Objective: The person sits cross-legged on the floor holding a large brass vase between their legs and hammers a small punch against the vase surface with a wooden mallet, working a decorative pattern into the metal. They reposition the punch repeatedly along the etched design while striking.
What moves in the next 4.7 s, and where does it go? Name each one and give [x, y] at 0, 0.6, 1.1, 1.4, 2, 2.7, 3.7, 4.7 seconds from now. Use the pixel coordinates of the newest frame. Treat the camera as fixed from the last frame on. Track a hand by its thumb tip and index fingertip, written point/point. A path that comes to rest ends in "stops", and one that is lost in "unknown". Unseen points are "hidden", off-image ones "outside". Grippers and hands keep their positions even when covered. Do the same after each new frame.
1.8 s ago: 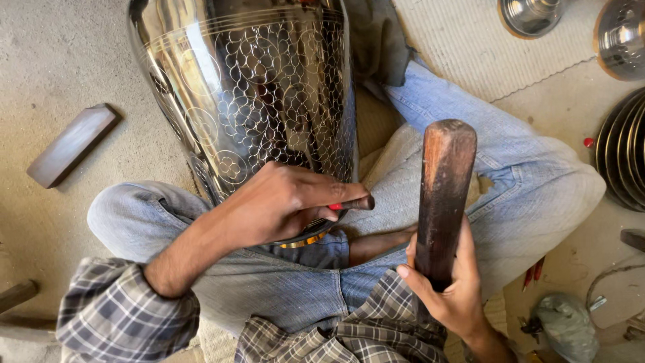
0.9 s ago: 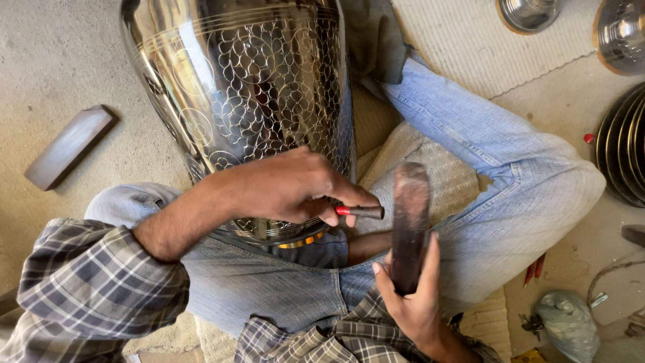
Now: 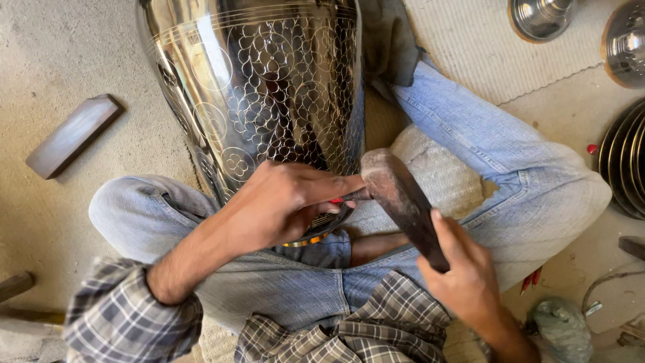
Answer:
dark wooden mallet stick: [411, 214] [408, 184] [387, 176] [401, 206] [432, 180] [445, 222] [484, 216] [444, 180]
small metal punch with red band: [345, 197] [323, 192] [323, 190] [323, 188] [323, 185] [356, 210] [352, 200] [333, 192]
left hand: [306, 204]/[351, 184] [325, 192]/[334, 169] [293, 208]/[285, 188] [297, 221]/[281, 215] [319, 199]/[326, 169] [316, 202]/[367, 204] [312, 198]/[360, 194] [319, 200]/[339, 172]
right hand: [420, 251]/[436, 211] [443, 217]/[434, 170] [463, 189]/[403, 158] [459, 191]/[355, 186] [468, 206]/[479, 171] [419, 247]/[460, 212] [435, 245]/[479, 210] [454, 208]/[473, 178]

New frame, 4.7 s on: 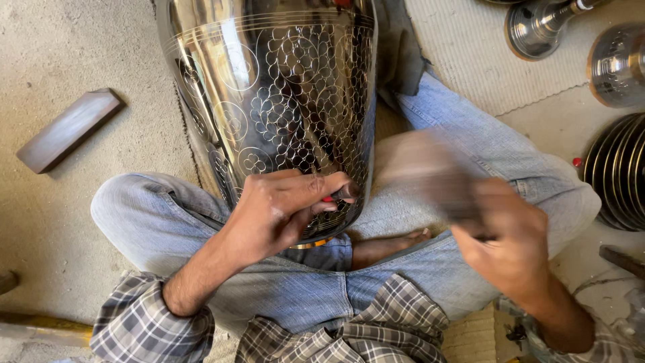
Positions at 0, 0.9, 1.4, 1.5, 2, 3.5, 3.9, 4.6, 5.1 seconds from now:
dark wooden mallet stick: [443, 187] [464, 190] [551, 244] [562, 267] [507, 214] [511, 227] [422, 222] [464, 195] [402, 192]
small metal punch with red band: [336, 196] [321, 248] [308, 298] [304, 311] [316, 205] [357, 210] [335, 201] [318, 190] [322, 198]
right hand: [451, 214]/[474, 185] [438, 237]/[476, 150] [492, 244]/[536, 222] [500, 239]/[533, 234] [436, 251]/[455, 248] [437, 259]/[479, 232] [426, 258]/[453, 218] [447, 226]/[521, 188] [444, 216]/[440, 172]

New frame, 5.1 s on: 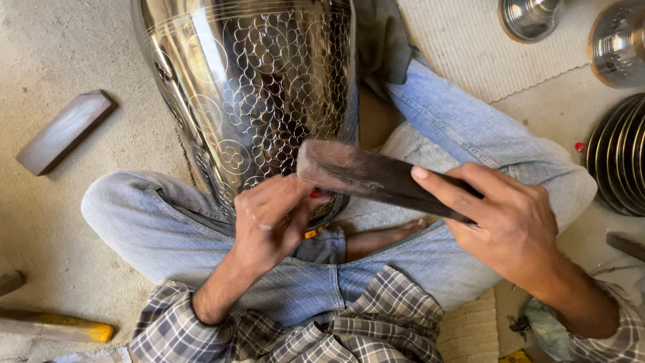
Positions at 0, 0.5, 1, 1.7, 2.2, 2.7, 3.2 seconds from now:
dark wooden mallet stick: [395, 184] [408, 203] [492, 195] [595, 209] [447, 152] [355, 133] [343, 189]
small metal punch with red band: [314, 192] [305, 184] [294, 177] [345, 193] [330, 185] [276, 206] hidden
left hand: [319, 195]/[320, 177] [314, 203]/[337, 193] [305, 196]/[299, 157] [322, 196]/[353, 176] [326, 192]/[327, 168] [297, 196]/[293, 190] [300, 204]/[286, 206]
right hand: [439, 206]/[431, 161] [449, 221]/[456, 184] [440, 233]/[486, 185] [491, 213]/[582, 173] [475, 196]/[452, 149] [436, 170]/[397, 114] [418, 169]/[302, 177]

